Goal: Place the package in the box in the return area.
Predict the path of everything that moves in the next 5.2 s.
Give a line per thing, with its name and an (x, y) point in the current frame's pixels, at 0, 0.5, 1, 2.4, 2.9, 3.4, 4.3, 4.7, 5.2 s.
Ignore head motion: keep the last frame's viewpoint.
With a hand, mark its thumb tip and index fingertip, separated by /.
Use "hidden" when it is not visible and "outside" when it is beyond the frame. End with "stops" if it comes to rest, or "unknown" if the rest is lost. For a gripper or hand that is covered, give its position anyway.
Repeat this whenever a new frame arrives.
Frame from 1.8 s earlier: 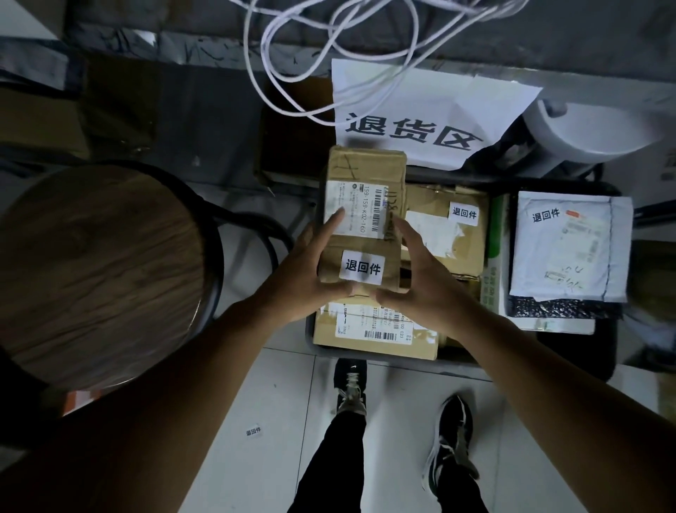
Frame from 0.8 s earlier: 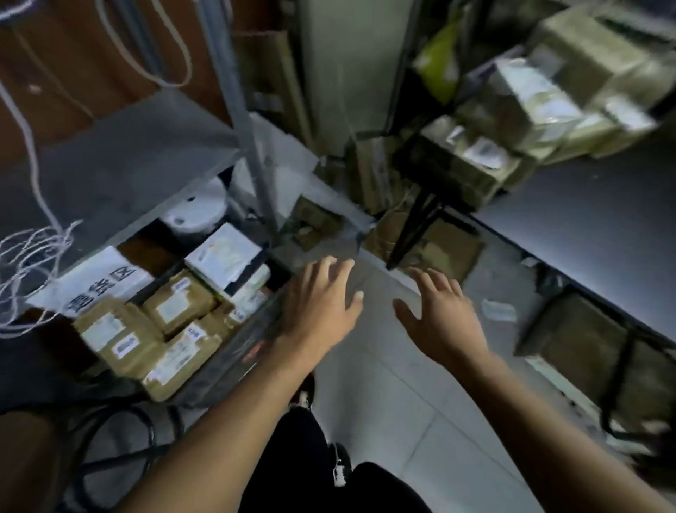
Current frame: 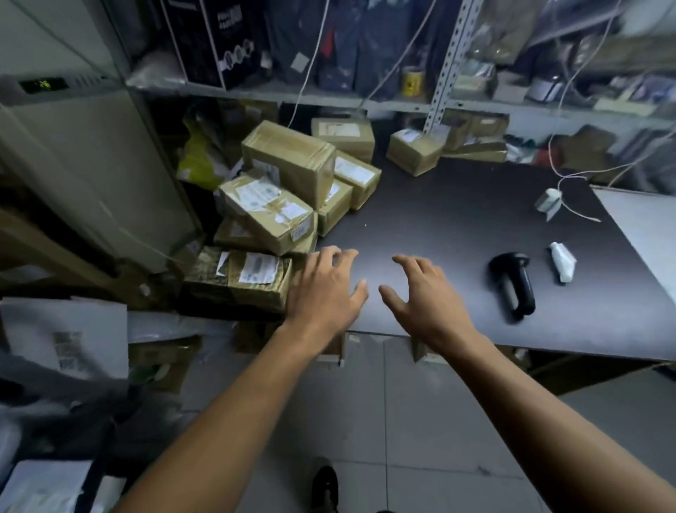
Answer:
small cardboard box with white shipping label: (414, 151) (414, 151) (414, 151) (425, 185) (447, 258) (454, 278) (446, 258) (441, 257) (437, 260)
black handheld barcode scanner: (515, 279) (515, 279) (515, 279) (515, 279) (515, 279) (513, 274) (498, 246) (502, 238) (511, 252)
left hand: (364, 277)/(351, 244) (415, 205)/(406, 182) (440, 163)/(429, 149) (436, 190)/(426, 176) (453, 269)/(446, 247) (462, 288)/(452, 266) (465, 270)/(442, 231) (461, 265)/(435, 233) (455, 267)/(429, 236)
right hand: (381, 283)/(395, 251) (429, 214)/(440, 194) (456, 164)/(461, 155) (437, 190)/(442, 184) (457, 269)/(467, 263) (517, 264)/(527, 256) (501, 242)/(503, 240) (511, 237)/(510, 238) (509, 253)/(511, 250)

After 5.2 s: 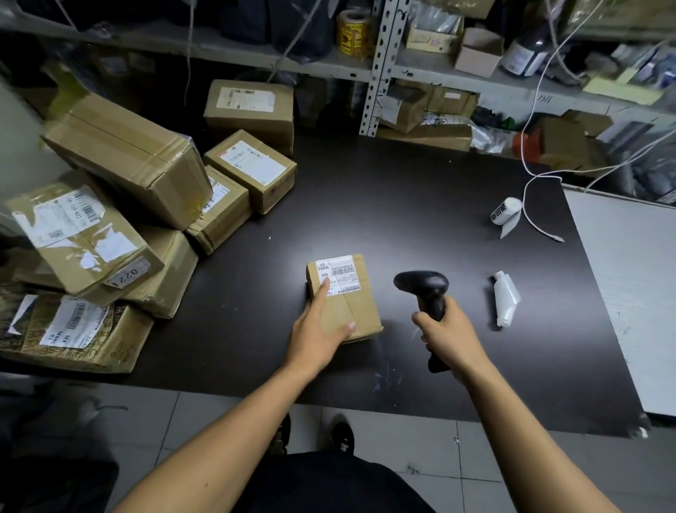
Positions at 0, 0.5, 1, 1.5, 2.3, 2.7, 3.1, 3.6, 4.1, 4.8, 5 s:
black handheld barcode scanner: (429, 304) (419, 336) (422, 327) stops
curled white strip of label backing paper: (506, 297) (506, 297) (506, 297) (506, 297) (506, 320) (511, 332) (513, 337) (515, 340) (524, 332) (523, 334) (521, 328)
white return sticker with Chinese characters: hidden hidden hidden hidden hidden hidden (529, 310) (535, 314) (542, 315) (553, 317) (556, 317)
left hand: (352, 324)/(326, 277) (353, 331)/(340, 279) (382, 316)/(393, 281) (496, 302)/(494, 286) (508, 314)/(518, 282) (514, 335)/(530, 291) (516, 324)/(511, 289) (523, 319)/(524, 286) (537, 318)/(559, 285) (532, 325)/(557, 287) (524, 320)/(534, 282)
right hand: (417, 317)/(422, 312) (409, 340)/(420, 337) (443, 343)/(459, 338) (521, 320)/(526, 319) (539, 319)/(537, 314) (530, 320)/(532, 310) (529, 343)/(537, 314) (537, 327)/(549, 312) (538, 318)/(538, 294) (545, 321)/(548, 302) (564, 315)/(570, 298)

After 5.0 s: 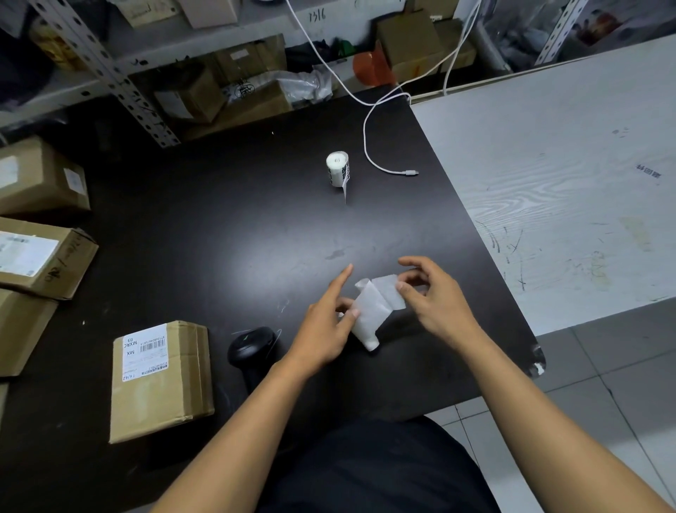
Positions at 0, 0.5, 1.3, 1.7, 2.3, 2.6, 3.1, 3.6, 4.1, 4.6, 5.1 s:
small cardboard box with white shipping label: (161, 380) (161, 380) (161, 380) (161, 380) (156, 375) (157, 376) (133, 392) (93, 417) outside outside outside
curled white strip of label backing paper: (370, 312) (353, 308) (340, 306) (340, 306) (340, 306) (340, 306) (340, 306) (340, 306) hidden hidden hidden
white return sticker with Chinese characters: (389, 292) (406, 282) (222, 369) (151, 409) (146, 408) (148, 407) (124, 428) (91, 453) outside outside outside
left hand: (357, 309)/(352, 261) (347, 306)/(333, 259) (207, 369)/(177, 331) (130, 412)/(99, 371) (128, 404)/(101, 363) (115, 412)/(97, 370) (104, 436)/(79, 393) (43, 480)/(2, 448) outside outside outside
right hand: (398, 284)/(396, 263) (409, 271)/(411, 251) (231, 353)/(227, 333) (156, 404)/(153, 375) (147, 401)/(167, 358) (155, 404)/(181, 352) (109, 446)/(115, 369) (84, 475)/(80, 393) outside outside outside

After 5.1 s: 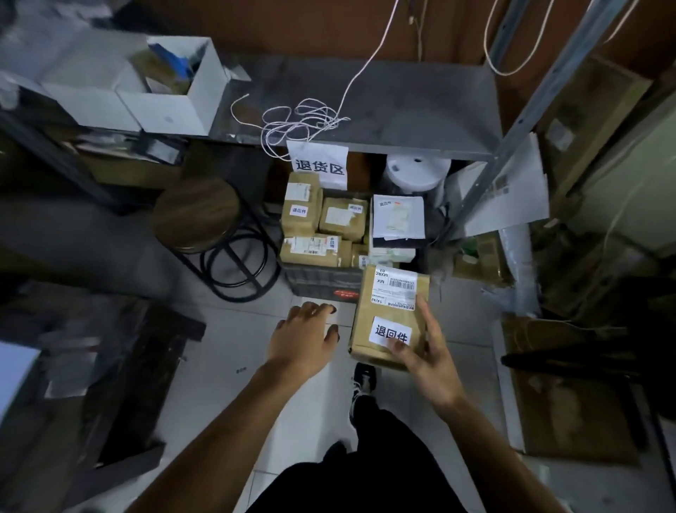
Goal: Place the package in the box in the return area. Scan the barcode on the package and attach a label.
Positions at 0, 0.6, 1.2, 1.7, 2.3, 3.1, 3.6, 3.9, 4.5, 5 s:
small cardboard box with white shipping label: (391, 316) (368, 242) (355, 234) (354, 237) (355, 241) (358, 246) stops
white return sticker with Chinese characters: (390, 334) (368, 254) (354, 241) (354, 245) (354, 248) (357, 254) stops
left hand: (334, 322)/(332, 301) (328, 242)/(326, 234) (346, 236)/(340, 228) (346, 242)/(340, 231) (348, 245)/(343, 235) (347, 251)/(341, 240) (355, 237)/(348, 220) (374, 220)/(371, 199) (466, 290)/(492, 259) outside
right hand: (386, 342)/(415, 296) (364, 256)/(384, 227) (350, 237)/(365, 223) (351, 243)/(363, 226) (352, 248)/(362, 230) (354, 257)/(362, 235) (363, 243)/(373, 226) (386, 228)/(400, 210) (477, 315)/(536, 305) outside

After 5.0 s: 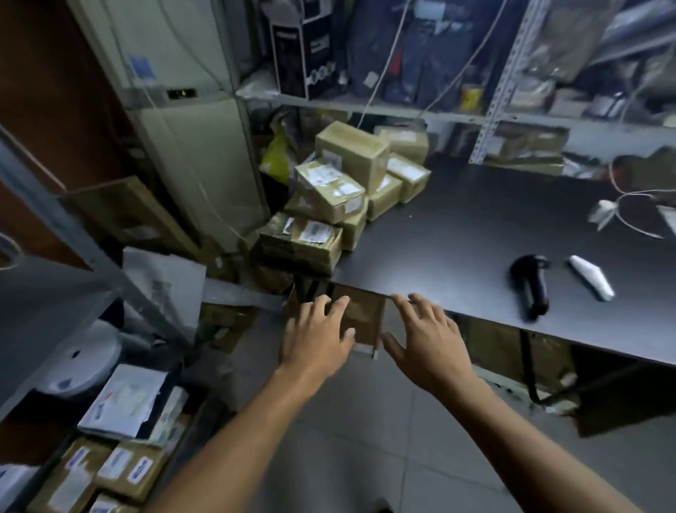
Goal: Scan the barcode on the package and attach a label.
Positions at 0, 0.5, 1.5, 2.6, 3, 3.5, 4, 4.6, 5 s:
black handheld barcode scanner: (533, 281) (533, 281) (533, 281) (533, 281) (533, 281) (533, 281) (532, 265) (524, 238) (526, 240)
cardboard box with large red-marked shipping label: (407, 176) (407, 176) (407, 176) (446, 230) (450, 240) (454, 249) (463, 246) (458, 243) (456, 243)
left hand: (353, 323)/(344, 289) (422, 263)/(412, 244) (422, 199)/(412, 195) (442, 229)/(426, 227) (447, 241)/(432, 226) (447, 243)/(444, 229) (463, 239)/(454, 229) (451, 232)/(438, 216) (449, 233)/(437, 218)
right hand: (381, 331)/(394, 289) (454, 277)/(463, 251) (428, 188)/(433, 169) (436, 238)/(450, 230) (439, 249)/(453, 241) (537, 259)/(557, 261) (530, 266)/(532, 267) (538, 246)/(535, 235) (541, 249)/(544, 238)

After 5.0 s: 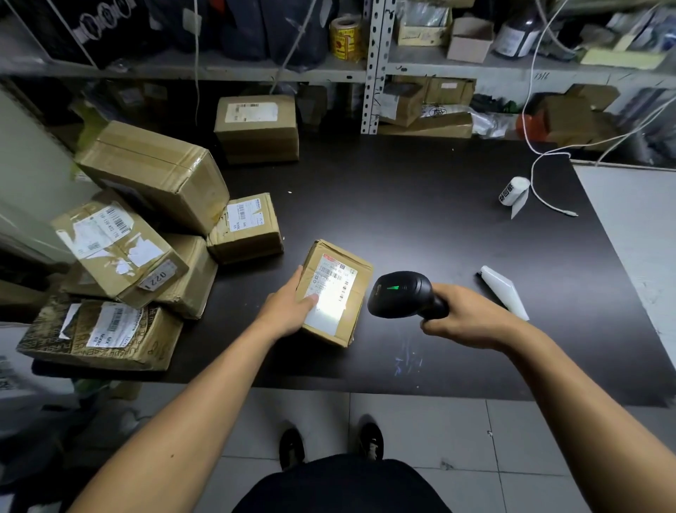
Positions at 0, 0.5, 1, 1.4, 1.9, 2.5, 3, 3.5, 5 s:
black handheld barcode scanner: (412, 298) (413, 286) (393, 277) (381, 281) (385, 274) (402, 306) (391, 311) hidden (426, 299)
curled white strip of label backing paper: (505, 292) (505, 292) (505, 292) (505, 292) (505, 292) (505, 292) (505, 292) (501, 289) (512, 311)
cardboard box with large red-marked shipping label: (333, 292) (334, 292) (310, 275) (299, 270) (300, 270) (326, 294) stops
left hand: (315, 291)/(300, 261) (316, 291)/(301, 262) (298, 290)/(271, 267) (294, 290)/(259, 276) (295, 289)/(261, 275) (310, 297)/(291, 269) (311, 299)/(291, 264) (441, 288)/(438, 272) (514, 301)/(527, 296)
right hand: (427, 325)/(427, 315) (428, 312)/(431, 303) (389, 299)/(387, 288) (373, 304)/(376, 297) (377, 300)/(384, 294) (394, 318)/(402, 306) (380, 320)/(397, 309) (506, 293)/(520, 292) (537, 286)/(543, 270)

